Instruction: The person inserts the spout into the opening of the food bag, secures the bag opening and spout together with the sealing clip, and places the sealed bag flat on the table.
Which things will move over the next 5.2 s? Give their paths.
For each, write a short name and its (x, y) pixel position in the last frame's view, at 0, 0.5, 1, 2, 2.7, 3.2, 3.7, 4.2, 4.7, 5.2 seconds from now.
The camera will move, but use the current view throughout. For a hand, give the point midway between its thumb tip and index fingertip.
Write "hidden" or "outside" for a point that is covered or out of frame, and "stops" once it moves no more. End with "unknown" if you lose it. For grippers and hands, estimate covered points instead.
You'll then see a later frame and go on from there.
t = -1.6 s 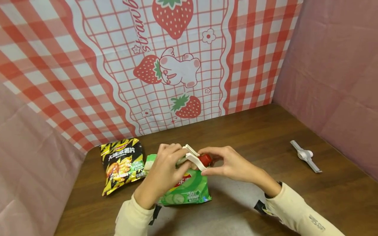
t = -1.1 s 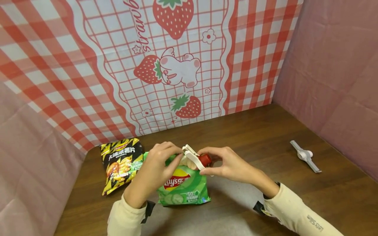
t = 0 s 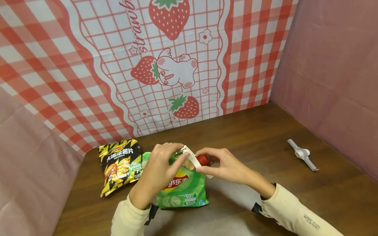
green Lay's chip bag: (180, 182) (180, 182) (179, 182) (178, 184) (177, 186) (178, 185) (187, 181) (196, 178) (203, 176) (201, 165)
cream sealing clip: (194, 160) (193, 159) (194, 159) (192, 158) (195, 163) (196, 162) (208, 160) (217, 159) (221, 154) (213, 140)
red-capped spout: (203, 160) (201, 159) (202, 159) (201, 160) (203, 164) (204, 162) (215, 160) (224, 158) (227, 153) (217, 137)
left hand: (192, 151) (191, 150) (193, 152) (191, 151) (193, 152) (192, 151) (166, 155) (188, 187) (194, 184) (197, 173)
right hand: (199, 163) (197, 162) (196, 162) (194, 162) (201, 167) (208, 175) (218, 174) (225, 171) (231, 164) (234, 175)

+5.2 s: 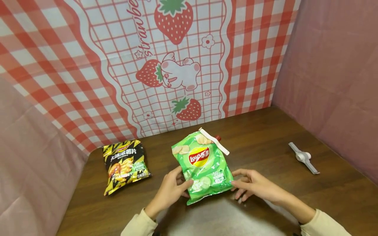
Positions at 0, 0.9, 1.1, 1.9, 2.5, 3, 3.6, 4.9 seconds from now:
green Lay's chip bag: (203, 165) (222, 140) stops
cream sealing clip: (214, 142) (233, 123) (233, 125) stops
red-capped spout: (218, 138) (235, 121) (236, 122) (236, 125) stops
left hand: (198, 174) (216, 145) (218, 146) (203, 154) (165, 158) (128, 168) (111, 176) (123, 184)
right hand: (234, 176) (247, 151) (248, 151) (247, 152) (202, 158) (157, 168) (149, 173) (156, 172)

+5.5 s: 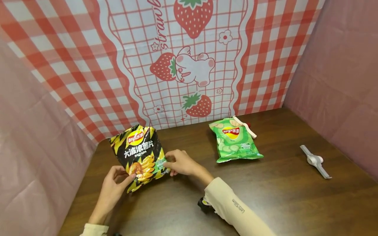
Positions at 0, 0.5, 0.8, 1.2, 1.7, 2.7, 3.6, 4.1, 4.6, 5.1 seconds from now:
black and yellow chip bag: (141, 157) (158, 155) (171, 156) (194, 160) (210, 170) (210, 172) (213, 170) stops
gray sealing clip: (315, 161) (315, 161) (315, 161) (315, 161) (315, 161) (315, 161) (313, 157) (307, 159) (284, 167) (257, 171)
white-capped spout: (317, 160) (317, 160) (317, 160) (317, 160) (317, 160) (317, 160) hidden hidden (283, 164) (258, 168)
left hand: (136, 172) (152, 170) (165, 166) (186, 171) (198, 177) (193, 172) (200, 168) (227, 163) (246, 160) (242, 159)
right hand: (166, 161) (184, 163) (199, 165) (219, 172) (234, 186) (266, 166) (312, 153) (305, 156) (280, 161) (254, 167)

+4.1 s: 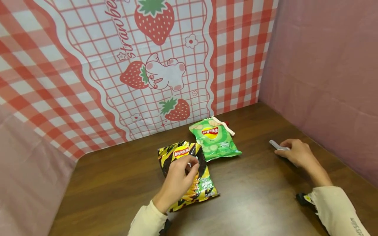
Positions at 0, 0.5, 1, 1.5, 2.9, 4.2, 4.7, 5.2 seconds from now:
gray sealing clip: (282, 149) (260, 160) (232, 167) (203, 162) (194, 145) (196, 156) (191, 153) (194, 144)
white-capped spout: hidden (259, 157) (232, 165) (203, 161) (195, 142) hidden (188, 155) (192, 147)
left hand: (203, 164) (221, 158) (217, 158) (201, 149) (199, 162) (200, 161) (189, 153) (201, 162)
right hand: (280, 147) (256, 155) (230, 164) (204, 159) (194, 142) (193, 141) (190, 144) (195, 135)

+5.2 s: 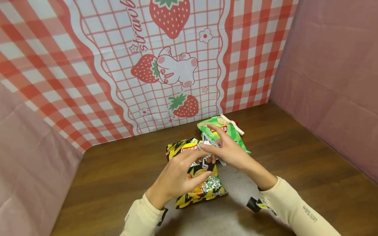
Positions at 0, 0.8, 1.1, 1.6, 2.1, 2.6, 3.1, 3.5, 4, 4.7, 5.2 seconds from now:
gray sealing clip: (208, 144) (192, 150) (194, 152) (199, 158) (207, 164) (203, 170) (202, 198) (205, 216) stops
white-capped spout: (206, 146) (197, 154) (194, 155) (201, 157) (208, 161) (211, 166) (213, 162) (215, 158) (215, 156) (208, 143) (208, 139)
left hand: (213, 162) (198, 148) (197, 147) (200, 151) (204, 154) (202, 170) (196, 198) (193, 216) (191, 217) (185, 155) (185, 142)
right hand: (206, 134) (193, 153) (197, 146) (202, 149) (208, 155) (212, 161) (216, 157) (218, 154) (217, 151) (211, 138) (212, 135)

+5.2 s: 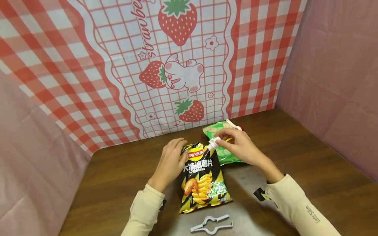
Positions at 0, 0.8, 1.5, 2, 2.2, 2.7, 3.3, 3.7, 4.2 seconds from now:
black and yellow chip bag: (201, 176) (196, 167) (194, 167) (196, 171) (201, 174) (200, 174) (197, 176) stops
white-capped spout: (214, 144) (216, 141) (215, 138) (207, 147) (206, 152) (214, 152) (214, 154) stops
left hand: (190, 146) (178, 141) (178, 145) (188, 151) (196, 154) (197, 155) (206, 157) stops
right hand: (217, 140) (219, 138) (219, 136) (212, 146) (210, 150) (215, 153) (216, 155) (213, 157) (212, 161)

